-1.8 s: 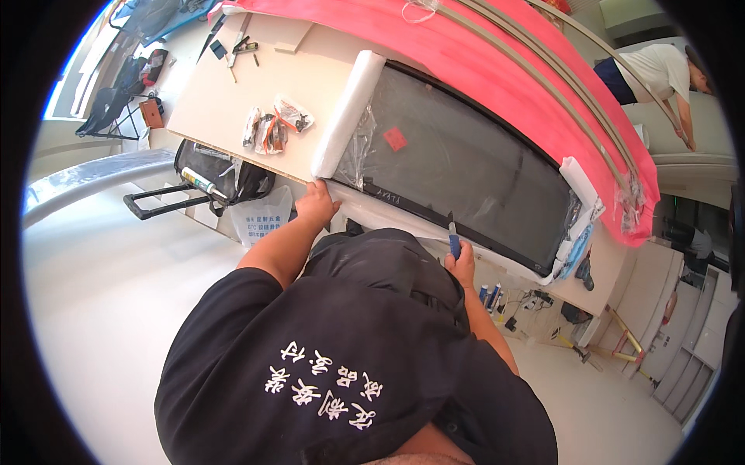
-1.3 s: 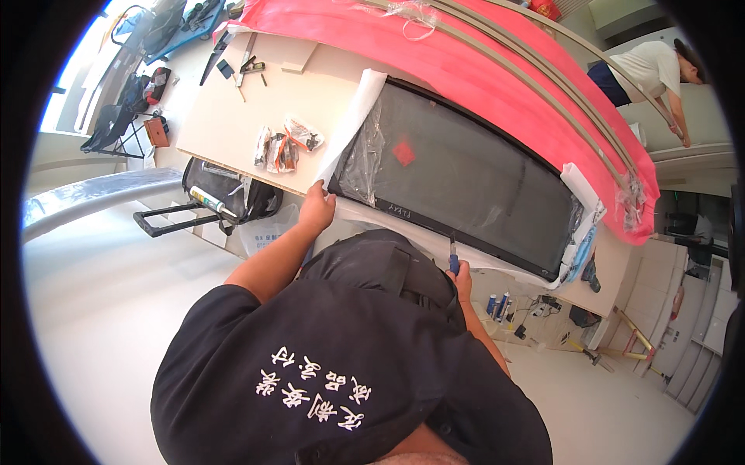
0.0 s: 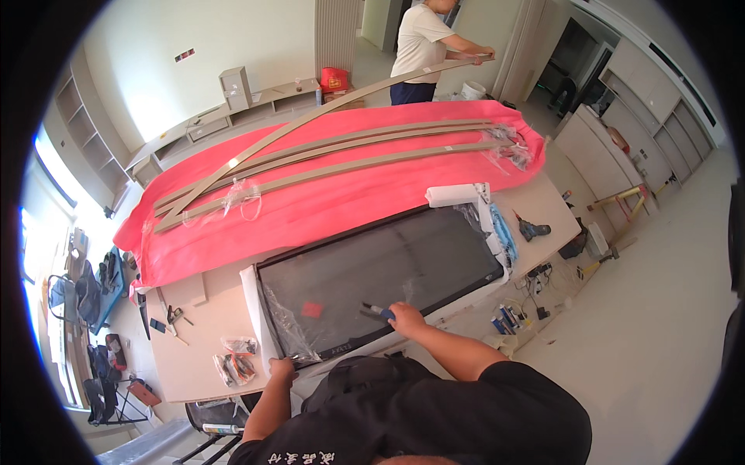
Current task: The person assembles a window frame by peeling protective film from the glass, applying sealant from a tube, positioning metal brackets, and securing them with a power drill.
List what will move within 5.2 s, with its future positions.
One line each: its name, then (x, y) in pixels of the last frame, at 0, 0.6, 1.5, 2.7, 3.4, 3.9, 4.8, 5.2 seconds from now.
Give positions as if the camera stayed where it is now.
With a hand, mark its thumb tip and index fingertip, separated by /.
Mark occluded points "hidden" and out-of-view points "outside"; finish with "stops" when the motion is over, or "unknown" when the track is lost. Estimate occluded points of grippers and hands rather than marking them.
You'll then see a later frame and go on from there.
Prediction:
blue utility knife: (377, 312) (371, 337) (374, 334) (375, 335) (372, 336) (377, 343) (385, 331) (408, 319)
left hand: (290, 361)/(279, 362) (283, 364)/(278, 359) (285, 420)/(275, 416) (307, 356)/(305, 356) (279, 378)/(280, 369) (281, 400)/(279, 387) (320, 385)/(313, 362) (324, 383)/(319, 372)
right hand: (390, 323)/(392, 313) (384, 332)/(382, 330) (390, 332)/(385, 328) (389, 334)/(386, 329) (386, 335)/(382, 328) (389, 338)/(386, 335) (392, 341)/(391, 328) (408, 334)/(414, 325)

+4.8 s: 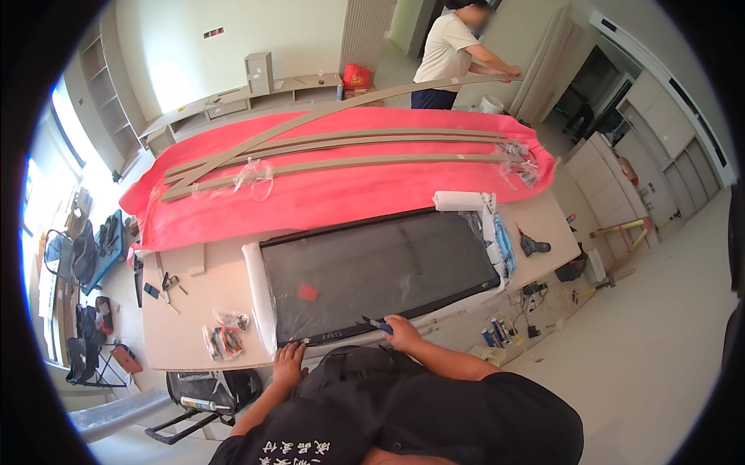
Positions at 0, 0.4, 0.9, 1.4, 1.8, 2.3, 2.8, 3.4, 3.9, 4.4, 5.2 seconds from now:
blue utility knife: (378, 324) (403, 315) (496, 261) (510, 269) (513, 260) (515, 265) (513, 264) (512, 262) (505, 264) (507, 297) (530, 288)
white foam edge wrap: (378, 336) (378, 336) (378, 336) (378, 336) (378, 336) (396, 333) (397, 339) (388, 342) (396, 338) (402, 336) (403, 331)
left hand: (307, 369)/(303, 346) (311, 369)/(307, 357) (314, 358)/(305, 348) (386, 366)/(374, 344) (400, 357)/(390, 337) (422, 341)/(415, 322) (432, 345)/(434, 327) (434, 337)/(433, 319) (448, 325)/(443, 310) (444, 330)/(441, 315) (434, 322)/(438, 318)
right hand: (384, 335)/(385, 322) (401, 330)/(408, 322) (492, 266)/(495, 263) (506, 279)/(509, 276) (510, 262)/(512, 259) (499, 278)/(501, 264) (501, 277)/(497, 268) (512, 268)/(515, 264) (506, 274)/(508, 268) (505, 303)/(504, 300) (529, 298)/(532, 298)

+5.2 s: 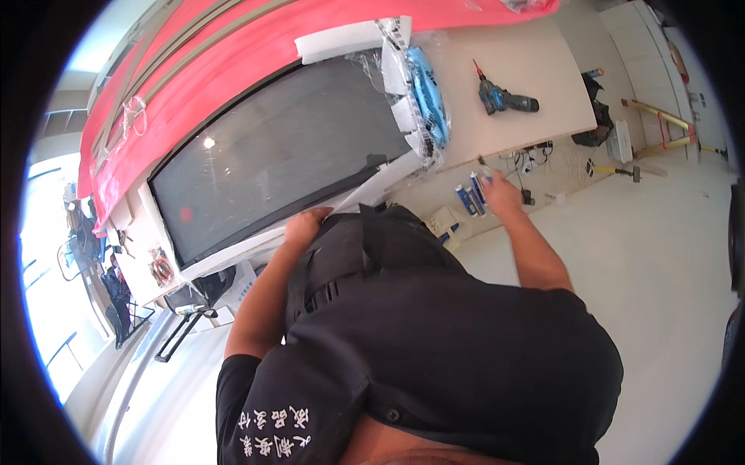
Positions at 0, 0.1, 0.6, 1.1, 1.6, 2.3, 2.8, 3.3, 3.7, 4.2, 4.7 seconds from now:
blue utility knife: (485, 170) (490, 171) (483, 167) (484, 163) (446, 129) (468, 136) (421, 142) (412, 139) (415, 139) (414, 139) (422, 142)
white foam edge wrap: (317, 210) (318, 210) (321, 209) (321, 210) (322, 210) (316, 216) (312, 214) (297, 214) stops
left hand: (319, 219)/(329, 210) (321, 224)/(330, 215) (319, 222)/(330, 212) (323, 223)/(333, 215) (322, 225)/(331, 215) (333, 237)/(349, 221) (336, 231)/(351, 217) (322, 198)/(318, 184) (333, 189)/(332, 182) (323, 199)/(326, 183) (328, 197)/(331, 181)
right hand: (482, 184)/(490, 184) (487, 181)/(496, 179) (483, 174)/(491, 172) (482, 174)/(492, 169) (448, 143)/(455, 133) (454, 147)/(466, 142) (419, 151)/(429, 140) (411, 150)/(423, 148) (414, 148)/(424, 146) (412, 149)/(421, 145) (421, 151)/(432, 147)

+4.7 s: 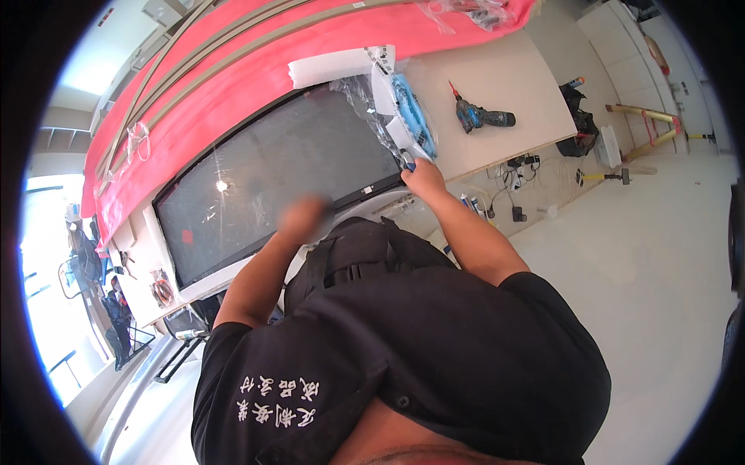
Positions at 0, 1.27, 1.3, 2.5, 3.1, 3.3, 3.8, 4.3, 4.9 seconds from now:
blue utility knife: (406, 163) (457, 137) (455, 137) hidden hidden hidden hidden hidden hidden
clear and orange hardware bag: hidden hidden hidden (165, 265) (163, 260) (156, 257) (153, 289) (153, 303) (160, 299)
left hand: (321, 219)/(323, 203) (293, 271)/(289, 254) (294, 272)/(289, 255) (191, 291)/(198, 292) (168, 264)/(173, 263) (162, 272)/(167, 272) (166, 303)/(164, 305) (151, 301)/(150, 288) (152, 287)/(162, 285)
right hand: (406, 171)/(416, 167) (452, 154)/(460, 142) (451, 153)/(460, 140) (391, 226)/(392, 220) (364, 258)/(367, 252) (286, 247)/(288, 240) (144, 282)/(146, 275) (151, 303)/(153, 296) (155, 296)/(161, 291)

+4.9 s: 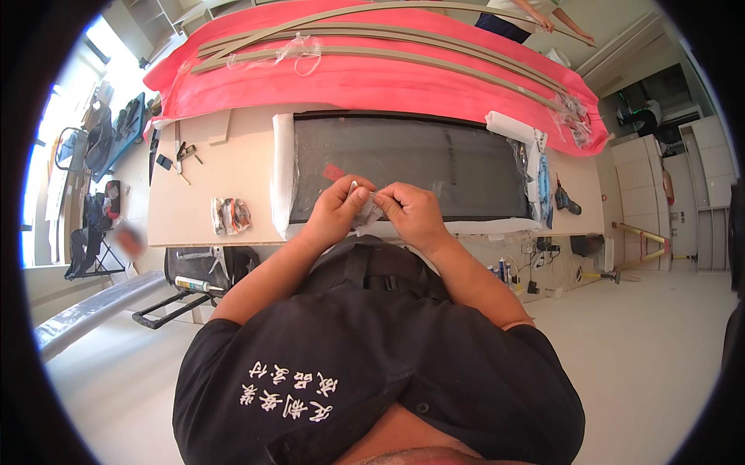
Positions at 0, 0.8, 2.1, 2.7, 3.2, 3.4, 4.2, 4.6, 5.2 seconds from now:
clear and orange hardware bag: (365, 207) (335, 204) (355, 185) (359, 189) (353, 202) (349, 201) (357, 184) (356, 190) (340, 202)
left hand: (364, 187)/(371, 195) (311, 153)/(319, 169) (324, 173)/(355, 155) (343, 177)/(357, 169) (353, 192)/(358, 184) (348, 190)/(353, 183) (350, 190)/(361, 182) (353, 184)/(371, 179) (344, 186)/(360, 175)
right hand: (378, 198)/(381, 198) (352, 250)/(363, 244) (385, 196)/(377, 202) (380, 212)/(382, 199) (376, 223)/(370, 213) (371, 220)/(371, 206) (386, 206)/(388, 197) (380, 210)/(384, 203) (369, 216)/(375, 207)

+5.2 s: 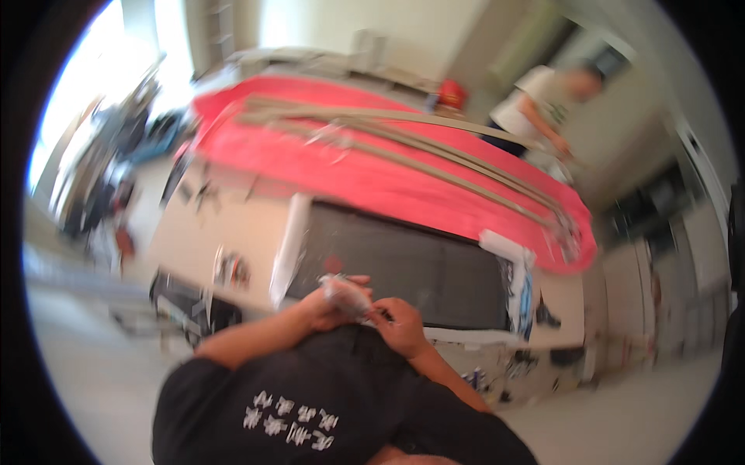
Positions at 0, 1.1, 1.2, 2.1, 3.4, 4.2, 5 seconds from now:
clear and orange hardware bag: (347, 296) (351, 310) (363, 304) (451, 393) hidden hidden hidden
dark metal hinge: hidden (322, 282) (312, 278) (356, 293) (484, 334) (472, 331) (480, 334)
left hand: (353, 284)/(367, 278) (321, 281)/(323, 258) (309, 277)/(311, 255) (358, 287)/(359, 277) (481, 340)/(481, 330) (459, 316)/(458, 316) (478, 319)/(471, 330)
right hand: (370, 313)/(376, 307) (382, 325)/(388, 321) (387, 320)/(393, 316) (456, 381)/(457, 379) (496, 337)/(498, 331) (482, 339)/(476, 328) (483, 339)/(477, 335)

